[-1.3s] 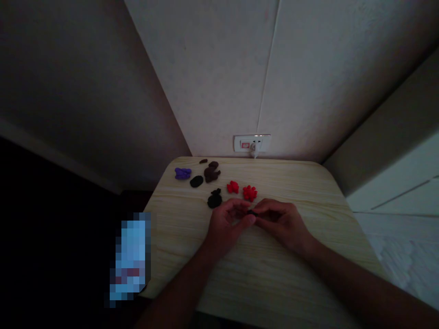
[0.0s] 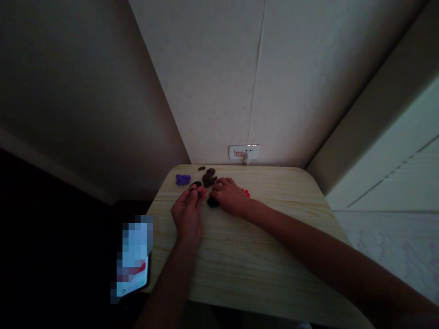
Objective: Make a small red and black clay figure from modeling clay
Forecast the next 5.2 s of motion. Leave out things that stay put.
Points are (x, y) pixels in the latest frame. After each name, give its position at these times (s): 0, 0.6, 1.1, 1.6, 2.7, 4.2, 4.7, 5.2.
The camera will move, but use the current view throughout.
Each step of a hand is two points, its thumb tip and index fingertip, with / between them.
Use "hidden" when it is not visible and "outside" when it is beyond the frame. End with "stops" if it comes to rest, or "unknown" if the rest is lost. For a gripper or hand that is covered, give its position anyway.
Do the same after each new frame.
small black clay lump: (221, 194) (246, 191) hidden hidden hidden hidden hidden hidden
left hand: (199, 188)/(195, 187) (247, 194)/(244, 189) (250, 202)/(247, 198) (251, 202)/(252, 206) (251, 205)/(248, 198) (249, 203)/(247, 193) (247, 202)/(246, 193) (247, 202)/(248, 199)
right hand: (216, 196)/(212, 197) (250, 192)/(246, 191) (249, 208)/(251, 202) (251, 206)/(251, 206) (251, 202)/(251, 201) (252, 200)/(251, 199) (249, 203)/(248, 200) (249, 205)/(249, 206)

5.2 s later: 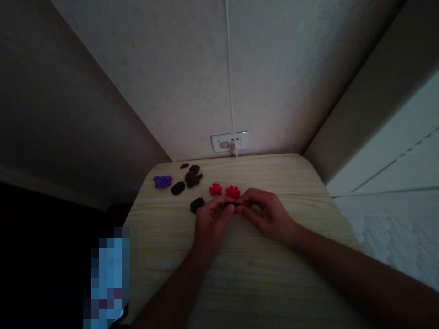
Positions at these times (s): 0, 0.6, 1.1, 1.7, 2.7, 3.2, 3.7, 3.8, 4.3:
right hand: (236, 210)/(238, 210) (239, 205)/(243, 206) (237, 206)/(238, 203) (238, 203)/(241, 199) (238, 211)/(234, 203) (233, 212)/(228, 201) (242, 209)/(234, 208) stops

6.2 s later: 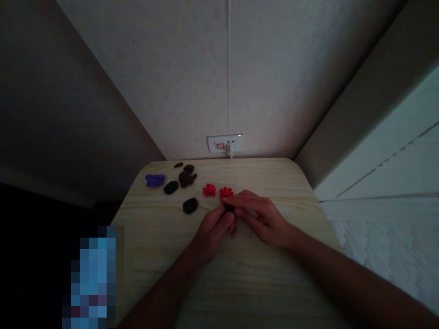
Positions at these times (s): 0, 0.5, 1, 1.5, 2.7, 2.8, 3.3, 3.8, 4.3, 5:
left hand: (233, 212)/(235, 225) (226, 207)/(233, 217) (224, 205)/(235, 208) (228, 207)/(234, 215) (231, 208)/(232, 206) (230, 207)/(230, 206) (226, 207)/(230, 202) (226, 206)/(232, 204) (229, 212)/(231, 206) (229, 210)/(229, 209)
right hand: (237, 211)/(222, 201) (232, 214)/(221, 215) (237, 208)/(231, 201) (232, 214)/(227, 207) (232, 214)/(229, 210) (231, 214)/(227, 209) (233, 210)/(227, 200) (231, 212)/(224, 209) (230, 215)/(225, 208) (231, 216)/(229, 209)

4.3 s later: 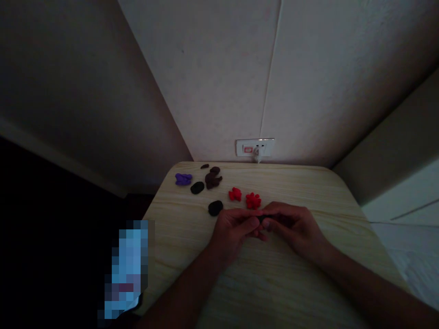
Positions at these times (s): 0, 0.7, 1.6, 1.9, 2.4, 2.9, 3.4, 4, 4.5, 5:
black clay piece: (262, 219) (263, 219) (236, 197) (236, 198) (247, 205) (243, 207) (240, 208) (247, 216) (253, 223) (258, 221)
red lobed clay piece: (253, 200) (253, 200) (252, 200) (254, 201) (267, 198) (266, 200) (267, 200) (262, 207) stops
left hand: (261, 220)/(261, 213) (262, 218)/(259, 216) (237, 197)/(239, 196) (239, 197)/(240, 196) (251, 206)/(250, 202) (253, 207)/(251, 203) (248, 207)/(246, 211) (247, 211)/(245, 219) (256, 221)/(257, 226) (258, 222)/(256, 222)
right hand: (261, 223)/(256, 215) (262, 224)/(260, 216) (256, 204)/(253, 198) (255, 204)/(254, 199) (268, 199)/(268, 196) (268, 198)/(266, 198) (268, 199)/(267, 197) (261, 210)/(263, 206) (261, 229)/(257, 221) (265, 226)/(264, 222)

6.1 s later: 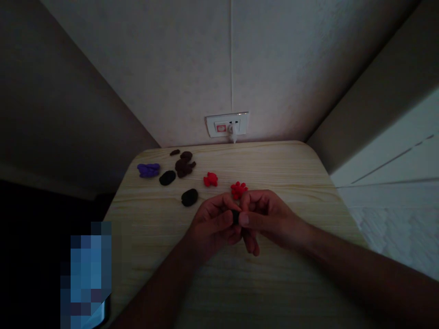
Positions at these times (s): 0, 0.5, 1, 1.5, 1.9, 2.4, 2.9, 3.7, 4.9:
black clay piece: (235, 217) (232, 204) (234, 203) (236, 202) (242, 202) (238, 199) (240, 198) (235, 195) (241, 202)
left hand: (236, 215)/(236, 215) (240, 211)/(242, 199) (240, 206)/(238, 198) (234, 204)/(232, 195) (238, 204)/(235, 188) (235, 203)/(233, 196) (236, 201)/(236, 196) (232, 198)/(231, 193) (234, 204)/(234, 198)
right hand: (240, 219)/(247, 220) (239, 212)/(250, 214) (240, 210)/(239, 200) (237, 211)/(234, 201) (242, 208)/(239, 202) (238, 208)/(235, 198) (236, 210)/(234, 197) (241, 201)/(238, 193) (240, 210)/(235, 198)

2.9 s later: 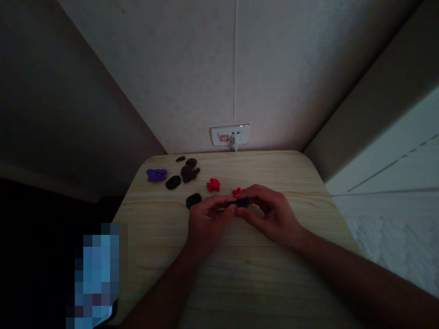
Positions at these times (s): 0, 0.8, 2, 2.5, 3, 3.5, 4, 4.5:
black clay piece: (241, 203) (236, 199) (242, 206) (243, 208) (241, 217) (244, 211) (239, 208) (239, 209)
left hand: (237, 205)/(237, 201) (233, 202)/(232, 197) (235, 208)/(235, 202) (239, 213)/(237, 208) (240, 215)/(236, 211) (240, 214)/(234, 210) (235, 209)/(233, 203) (235, 207)/(231, 202)
right hand: (237, 213)/(235, 201) (241, 205)/(239, 198) (240, 213)/(236, 202) (240, 219)/(239, 206) (243, 226)/(243, 214) (243, 221)/(244, 210) (243, 215)/(242, 206) (243, 214)/(243, 205)

